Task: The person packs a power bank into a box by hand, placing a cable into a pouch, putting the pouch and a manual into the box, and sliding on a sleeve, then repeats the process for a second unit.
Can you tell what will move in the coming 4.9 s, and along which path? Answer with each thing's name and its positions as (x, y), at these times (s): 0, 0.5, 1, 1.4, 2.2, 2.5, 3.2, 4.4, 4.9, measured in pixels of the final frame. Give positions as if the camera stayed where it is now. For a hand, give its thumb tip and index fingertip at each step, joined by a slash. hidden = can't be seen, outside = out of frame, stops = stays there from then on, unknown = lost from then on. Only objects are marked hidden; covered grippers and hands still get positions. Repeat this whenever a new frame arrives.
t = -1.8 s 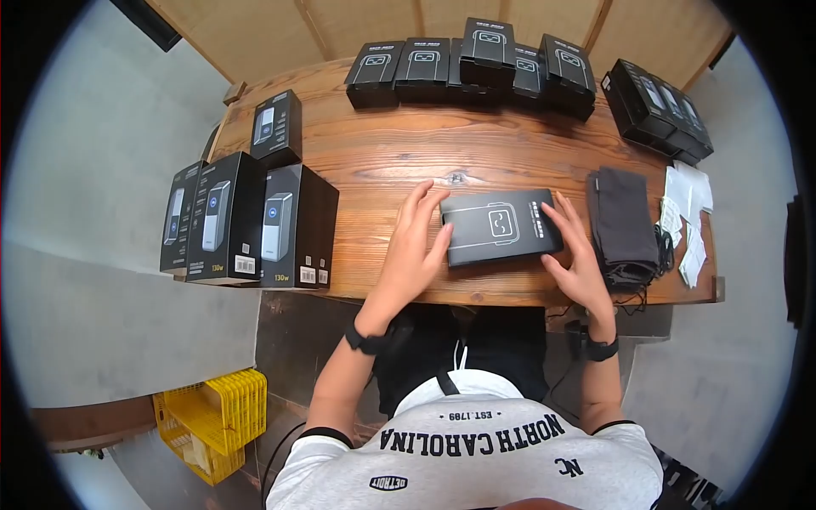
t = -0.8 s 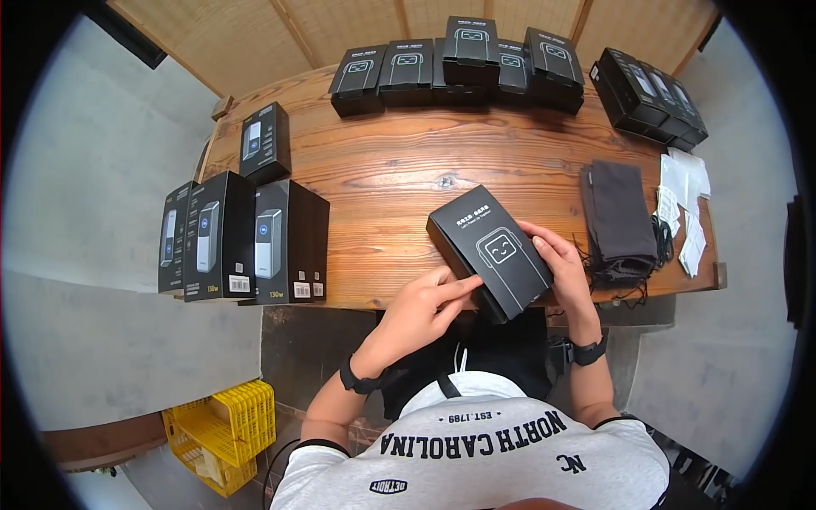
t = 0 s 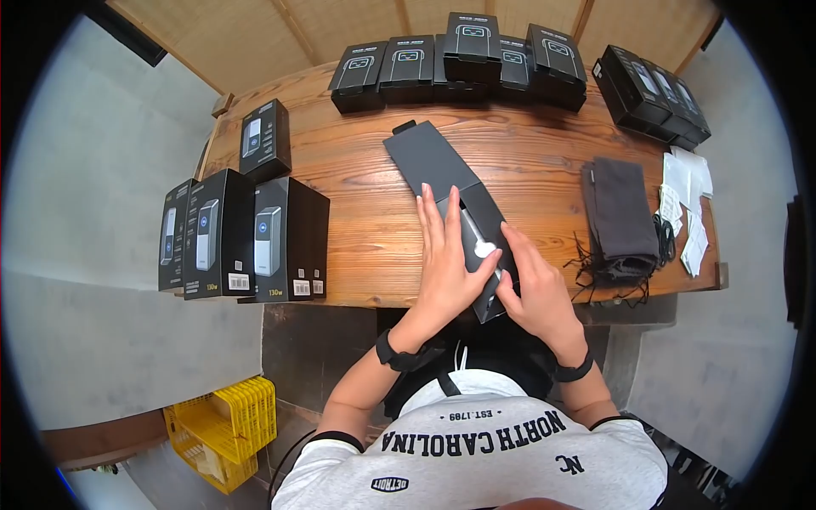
black box with smiley robot drawing: (482, 252) (480, 252) (473, 252) (471, 252) (477, 249) (476, 247) (477, 250) (470, 224) (470, 224)
white folded paper manual: hidden (474, 249) (473, 249) (461, 240) (685, 203) (679, 201) (693, 241) hidden hidden
dark gray drawstring pouch: hidden hidden hidden (479, 241) (479, 241) (479, 241) (479, 241) (480, 265) (493, 276)
left hand: (493, 253)/(451, 187) (452, 253)/(418, 194) (430, 279)/(456, 266) (444, 284)/(466, 270) (435, 274)/(461, 259) (438, 272)/(460, 260) (433, 277)/(462, 259) (471, 275)/(467, 248) (483, 290)/(486, 280)
right hand: (506, 273)/(509, 227) (539, 245)/(534, 217) (504, 263)/(499, 249) (478, 274)/(479, 257) (689, 202)/(690, 203) (687, 201)/(685, 202) (694, 213)/(695, 207) (500, 279)/(489, 248) (510, 293)/(510, 274)

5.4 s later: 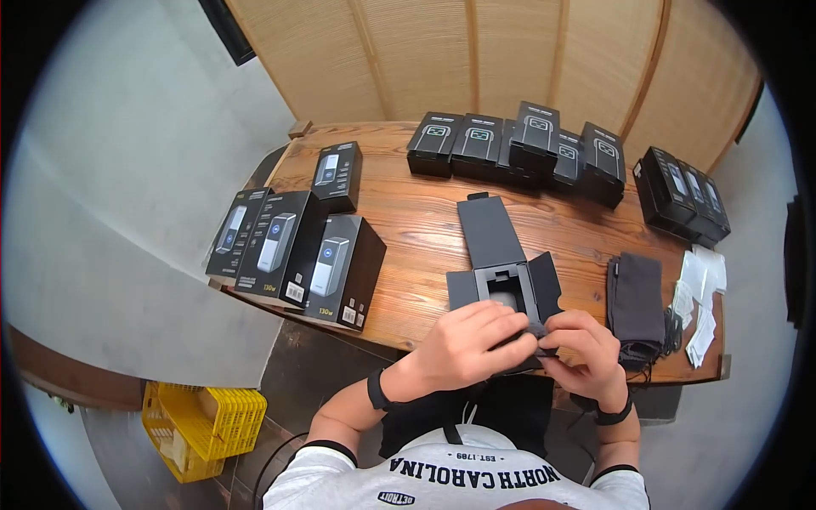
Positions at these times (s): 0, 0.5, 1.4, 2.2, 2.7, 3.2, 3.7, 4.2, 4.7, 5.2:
black box with smiley robot drawing: (506, 295) (506, 295) (506, 295) (506, 295) (506, 295) (506, 295) (506, 295) (506, 295) (515, 316) (500, 315)
dark gray drawstring pouch: (535, 339) (536, 341) (545, 329) (564, 304) (578, 312) (555, 261) (569, 264) (648, 281) (636, 290) (636, 290)
left hand: (516, 345)/(528, 335) (504, 355)/(515, 344) (500, 348)/(495, 268) (531, 321)/(517, 333) (609, 318)/(601, 322) (536, 251)/(549, 248) (535, 267)/(562, 244) (453, 273)/(452, 245) (501, 343)/(487, 288) (483, 372)/(474, 315)
right hand: (542, 356)/(545, 340) (546, 363)/(556, 344) (585, 318)/(583, 302) (623, 287)/(601, 278) (607, 321)/(580, 313) (685, 330)/(688, 320) (663, 320)/(676, 296) (658, 286)/(663, 276) (542, 280)/(540, 253) (533, 288)/(520, 273)

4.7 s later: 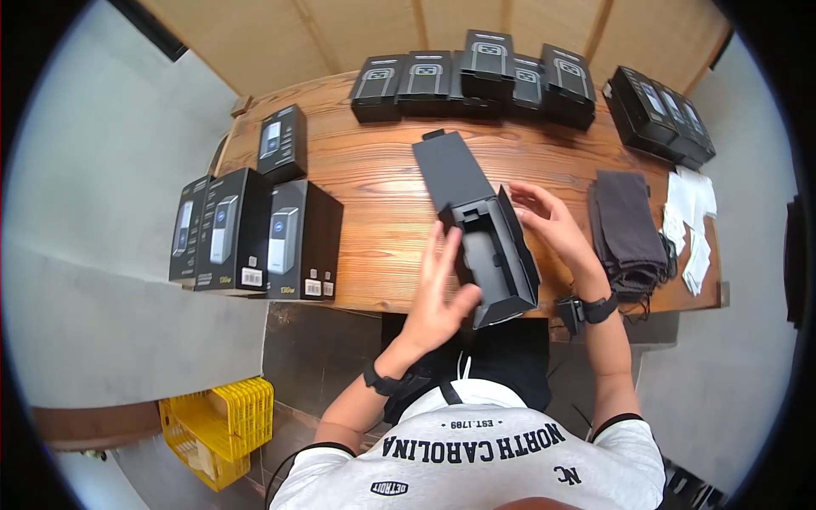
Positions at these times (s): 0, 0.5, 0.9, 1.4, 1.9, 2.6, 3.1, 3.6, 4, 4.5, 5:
black box with smiley robot drawing: (491, 259) (474, 259) (443, 242) (412, 225) (397, 201) (410, 63) (419, 65) stops
black printed 130W box sleeve: (282, 143) (282, 143) (282, 143) (282, 143) (282, 143) (282, 143) (282, 143) (287, 135) (300, 139) (415, 189) (491, 234)
left hand: (480, 292)/(455, 233) (467, 324)/(446, 263) (435, 305)/(440, 277) (412, 287)/(373, 245) (393, 246)/(361, 217) (410, 241)/(404, 214) (413, 240)/(407, 218) (411, 242)/(407, 221) (410, 239)/(408, 221) (395, 235)/(374, 211) (450, 219)/(432, 204)
right hand: (516, 215)/(510, 185) (508, 225)/(490, 210) (477, 279)/(475, 230) (429, 247)/(440, 203) (421, 232)/(434, 190) (419, 69)/(444, 63) (301, 139)/(287, 124) (279, 164)/(270, 160) (312, 159)/(311, 118) (439, 234)/(439, 173) (521, 274)/(553, 230)

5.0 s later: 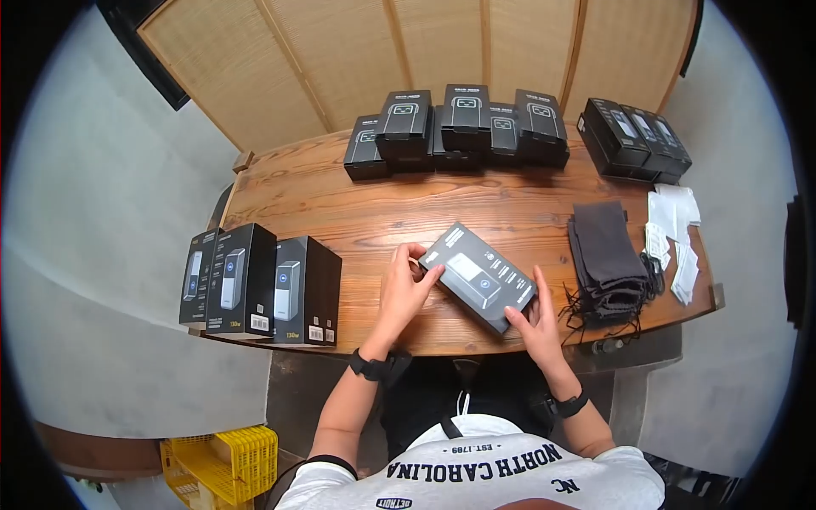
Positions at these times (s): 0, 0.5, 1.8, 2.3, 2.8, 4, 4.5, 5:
black printed 130W box sleeve: (477, 277) (470, 305) (368, 298) (370, 292) (360, 291) stops
black box with smiley robot drawing: hidden (530, 325) (480, 262) (475, 267) (477, 271) (484, 297) stops
left hand: (438, 266)/(421, 253) (420, 301)/(413, 307) (361, 337)/(346, 322) (365, 340)/(377, 337) (377, 352)/(386, 353) (456, 330)/(461, 314) (455, 337)/(463, 313) (457, 339)/(452, 308)
right hand: (506, 310)/(534, 266) (514, 355)/(519, 280) (514, 303)/(528, 245) (503, 313)/(522, 265) (511, 314)/(522, 265) (521, 312)/(510, 278) (519, 304)/(520, 269) (529, 306)/(527, 278)

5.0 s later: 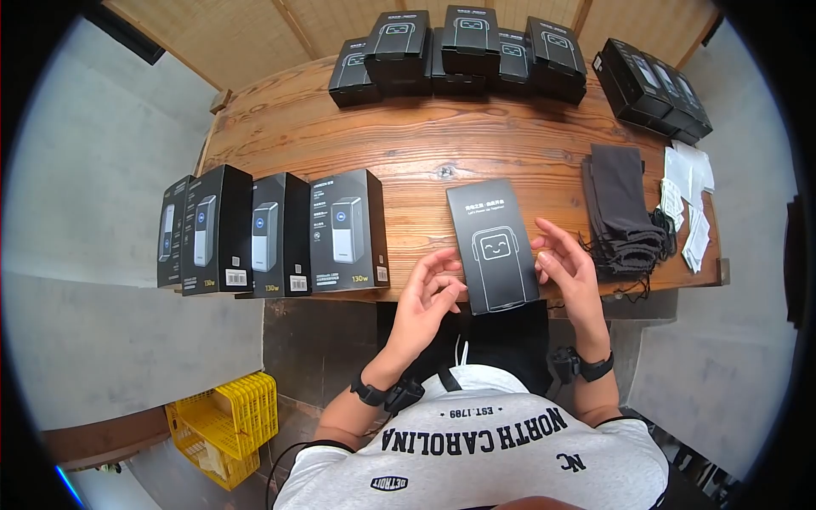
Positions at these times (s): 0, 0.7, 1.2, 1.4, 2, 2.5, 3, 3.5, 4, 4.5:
black box with smiley robot drawing: (492, 246) (495, 247) (489, 250) (494, 255) (495, 257) (493, 260) (489, 223) stops
dark gray drawstring pouch: hidden hidden (494, 253) (494, 253) (497, 259) (507, 239) (477, 242) (480, 241) (499, 278) (518, 274)
left hand: (458, 287)/(453, 251) (494, 254)/(478, 184) (454, 265)/(450, 206) (435, 265)/(450, 222) (477, 273)/(478, 252) (474, 269)/(467, 229) (474, 243)/(462, 230) (473, 268)/(437, 182) (489, 332)/(494, 244) (481, 280)/(500, 274)
right hand: (540, 255)/(538, 221) (510, 231)/(523, 175) (504, 260)/(519, 200) (546, 240)/(539, 200) (507, 264)/(508, 230) (518, 239)/(532, 235) (523, 249)/(518, 208) (516, 237)/(517, 201) (517, 303)/(510, 290) (536, 290)/(527, 281)

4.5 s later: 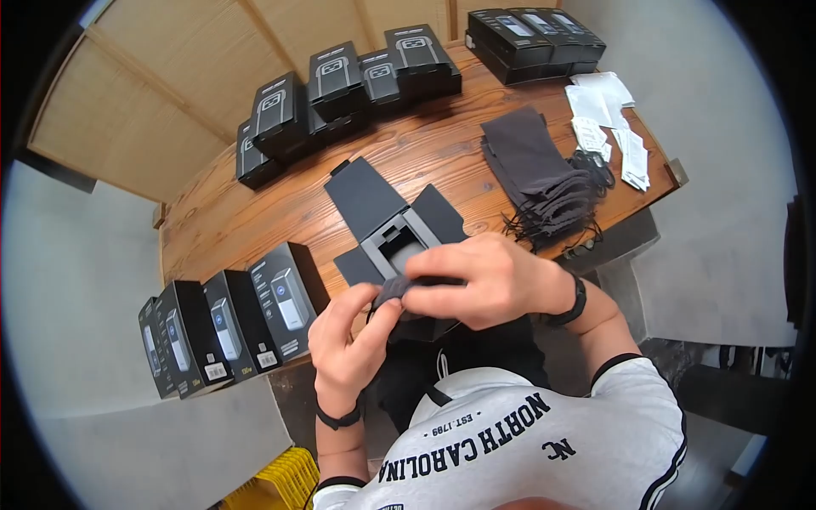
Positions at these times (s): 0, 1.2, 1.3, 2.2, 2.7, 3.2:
dark gray drawstring pouch: (398, 296) (406, 301) (402, 297) (383, 253) (405, 242) (460, 237)
left hand: (389, 307)/(391, 299) (400, 296)/(374, 289) (392, 294)/(365, 289) (350, 283)/(292, 236) (336, 282)/(339, 301) (409, 204)/(410, 189)
right hand: (436, 299)/(413, 298) (437, 317)/(433, 269) (444, 318)/(438, 262) (412, 259)/(395, 228) (443, 208)/(434, 176) (488, 214)/(468, 204)

